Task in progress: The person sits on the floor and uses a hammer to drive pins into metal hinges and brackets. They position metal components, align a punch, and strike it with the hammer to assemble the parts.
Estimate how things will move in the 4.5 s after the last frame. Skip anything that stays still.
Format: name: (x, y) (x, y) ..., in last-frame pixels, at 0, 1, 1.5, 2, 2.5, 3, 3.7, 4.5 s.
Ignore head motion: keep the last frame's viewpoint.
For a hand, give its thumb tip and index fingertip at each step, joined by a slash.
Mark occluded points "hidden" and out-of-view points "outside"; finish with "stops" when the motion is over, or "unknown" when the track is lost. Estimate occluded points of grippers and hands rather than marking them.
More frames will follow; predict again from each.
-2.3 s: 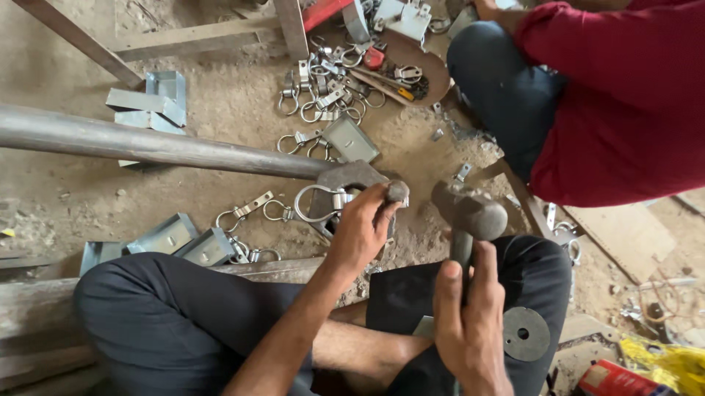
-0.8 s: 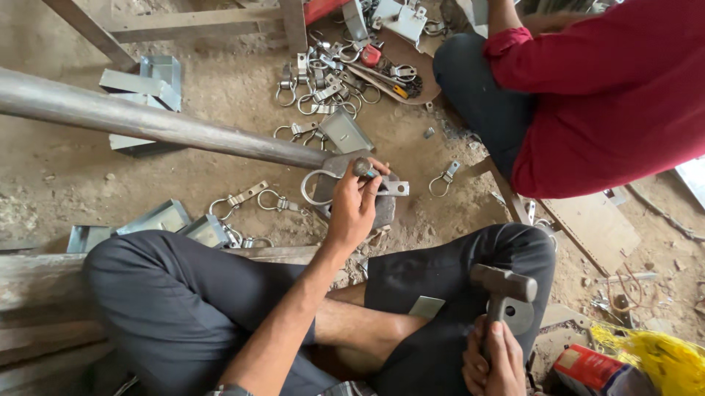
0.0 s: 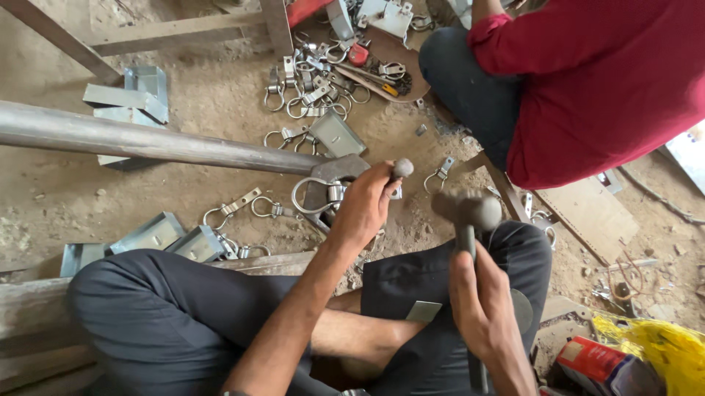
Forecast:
steel hammer: (466, 242) (456, 230) (466, 222) (464, 203) (493, 215) (502, 317) (494, 303) (524, 201)
steel punch: (399, 172) (389, 158) (402, 168) (399, 176) (395, 171) (349, 163) (381, 177) (399, 182)
metal ring clamp with hinged strap: (334, 195) (342, 191) (342, 192) (334, 195) (351, 204) (347, 195) (346, 184) (340, 196)
left hand: (397, 181)/(395, 169) (396, 171)/(395, 162) (404, 178)/(400, 163) (401, 178)/(400, 166) (399, 178)/(396, 170) (365, 168)/(365, 162) (392, 180)/(391, 171) (402, 186)/(398, 174)
right hand: (461, 256)/(450, 272) (453, 239)/(440, 261) (465, 234)/(452, 255) (452, 220)/(445, 234) (488, 239)/(473, 262) (508, 332)/(489, 348) (498, 321)/(481, 341) (512, 237)/(495, 238)

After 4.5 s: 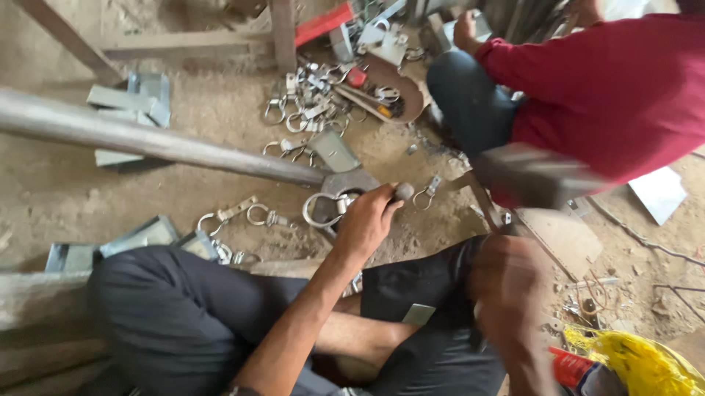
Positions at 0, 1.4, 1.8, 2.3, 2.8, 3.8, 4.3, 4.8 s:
steel hammer: (518, 215) (469, 315) (469, 252) (603, 165) (480, 207) (461, 284) (466, 273) (451, 177)
steel punch: (400, 195) (382, 166) (401, 169) (408, 171) (396, 161) (389, 158) (399, 164) (398, 169)
left hand: (403, 199)/(399, 188) (394, 170)/(392, 160) (405, 176)/(398, 170) (407, 179)/(399, 173) (398, 170)/(394, 167) (397, 167)/(393, 159) (404, 173)/(397, 166) (403, 174)/(397, 168)
right hand: (508, 246)/(492, 247) (481, 327)/(458, 347) (475, 268)/(454, 282) (597, 188)/(561, 222) (490, 232)/(475, 254) (468, 300)/(448, 305) (466, 286)/(451, 291) (458, 192)/(453, 193)

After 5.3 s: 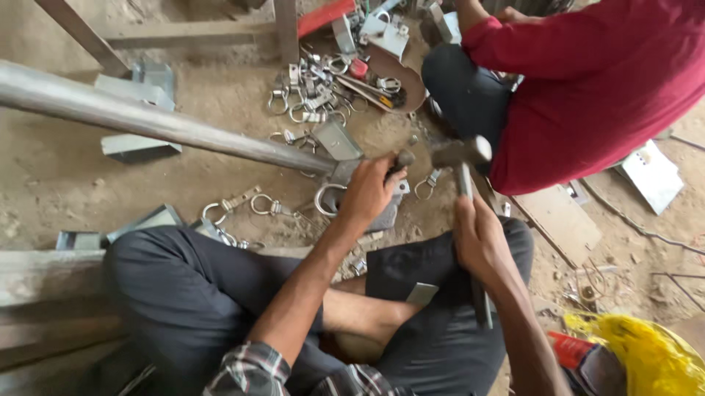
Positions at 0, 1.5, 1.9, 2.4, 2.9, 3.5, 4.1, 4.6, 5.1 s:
steel hammer: (464, 185) (479, 274) (471, 268) (438, 177) (459, 202) (474, 291) (458, 290) stops
steel punch: (400, 163) (389, 159) (395, 162) (394, 169) (394, 167) (334, 133) (268, 163) (270, 176) (270, 182)
left hand: (401, 171)/(395, 166) (397, 167)/(392, 157) (399, 170)/(393, 158) (403, 172)/(398, 161) (396, 175)/(388, 173) (345, 147)/(344, 141) (280, 188)/(279, 163) (292, 187)/(274, 183) (290, 194)/(269, 190)
right hand: (459, 203)/(451, 214) (484, 288)/(462, 299) (474, 281)/(455, 294) (435, 197)/(443, 202) (447, 227)/(444, 239) (470, 310)/(459, 323) (453, 307)/(448, 324) stops

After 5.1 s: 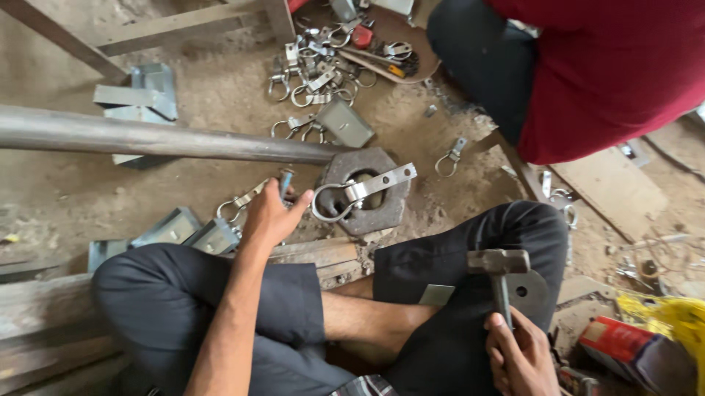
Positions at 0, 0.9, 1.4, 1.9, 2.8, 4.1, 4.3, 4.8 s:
steel hammer: (500, 289) (508, 289) (515, 289) (513, 293) (493, 228) (525, 302) (530, 299) (533, 299)
steel punch: (285, 185) (292, 168) (363, 164) (373, 173) (411, 174) (388, 162) (371, 152) (372, 156)
left hand: (308, 196)/(287, 193) (321, 157)/(303, 186) (382, 140)/(379, 175) (390, 147)/(387, 184) (419, 150)/(416, 174) (408, 138)/(402, 166) (386, 127)/(388, 164) (389, 129)/(390, 170)
right hand: (494, 311)/(487, 328) (505, 311)/(496, 324) (513, 309)/(504, 326) (512, 315)/(502, 329) (483, 256)/(495, 273) (533, 327)/(503, 319) (537, 324)/(505, 322) (540, 322)/(507, 324)

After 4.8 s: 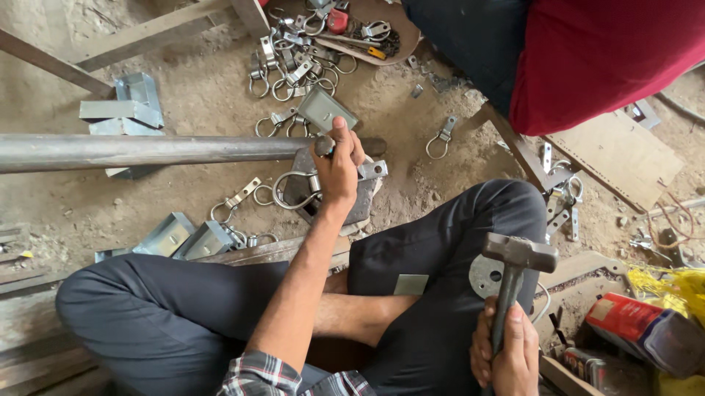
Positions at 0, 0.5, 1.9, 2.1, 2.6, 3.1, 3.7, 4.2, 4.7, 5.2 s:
steel hammer: (511, 283) (508, 281) (604, 276) (395, 197) (501, 290) (502, 279) (490, 274) (382, 176) (398, 164) (455, 221)
steel punch: (326, 147) (329, 148) (372, 155) (372, 152) (333, 142) (314, 151) (351, 144) (363, 147) (376, 139) (299, 143)
metal ring clamp with hinged strap: (322, 183) (317, 183) (320, 186) (320, 186) (320, 186) (319, 187) (307, 191) stops
left hand: (339, 118)/(350, 160) (340, 117)/(352, 161) (377, 133)/(377, 165) (376, 131)/(385, 164) (342, 116)/(352, 149) (316, 120)/(329, 152) (360, 120)/(366, 156) (374, 133)/(379, 144) (378, 124)/(385, 153) (309, 121)/(322, 161)
right hand: (518, 307)/(485, 311) (514, 302)/(482, 309) (464, 210)/(470, 211) (396, 213)/(411, 210) (502, 317)/(478, 322) (506, 308)/(482, 319) (489, 301)/(470, 305) (384, 211)/(400, 196) (404, 199)/(413, 197) (444, 222)/(434, 230)

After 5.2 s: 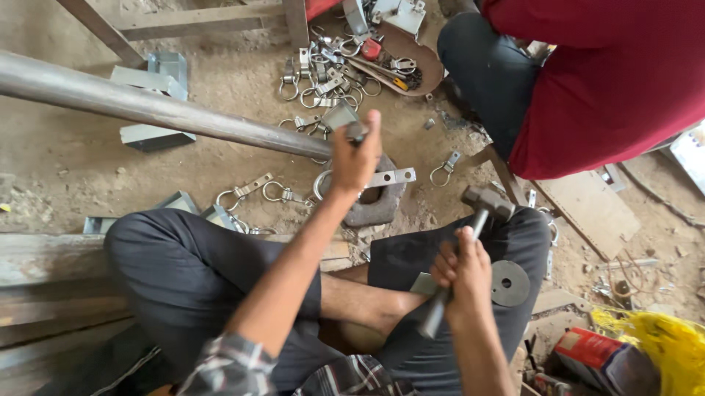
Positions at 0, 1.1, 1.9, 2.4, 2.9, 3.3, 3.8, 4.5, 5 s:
steel hammer: (476, 228) (447, 222) (437, 214) (385, 281) (376, 239) (378, 229) (373, 256) (373, 263) (364, 247)
steel punch: (356, 134) (257, 153) (260, 158) (244, 168) (237, 166) (233, 168) (235, 165) stops
metal ring clamp with hinged strap: (365, 181) (365, 181) (365, 181) (365, 181) (365, 181) (383, 155) (393, 138) stops
large steel hex nut: (367, 190) (367, 190) (367, 190) (367, 190) (367, 190) (371, 183) (365, 185) (373, 182) (376, 179)
left hand: (373, 117)/(371, 155) (259, 126)/(281, 151) (259, 124)/(279, 149) (227, 128)/(254, 148) (212, 126)/(243, 148) (207, 127)/(237, 147) (210, 124)/(239, 146) (212, 126)/(243, 147) (215, 127)/(244, 148)
right hand: (467, 228)/(455, 234) (441, 220)/(438, 232) (433, 213)/(429, 223) (409, 293)/(411, 271) (399, 250)/(401, 232) (414, 238)/(407, 216) (399, 255)/(406, 242) (404, 237)/(396, 224) (389, 253)/(390, 233)

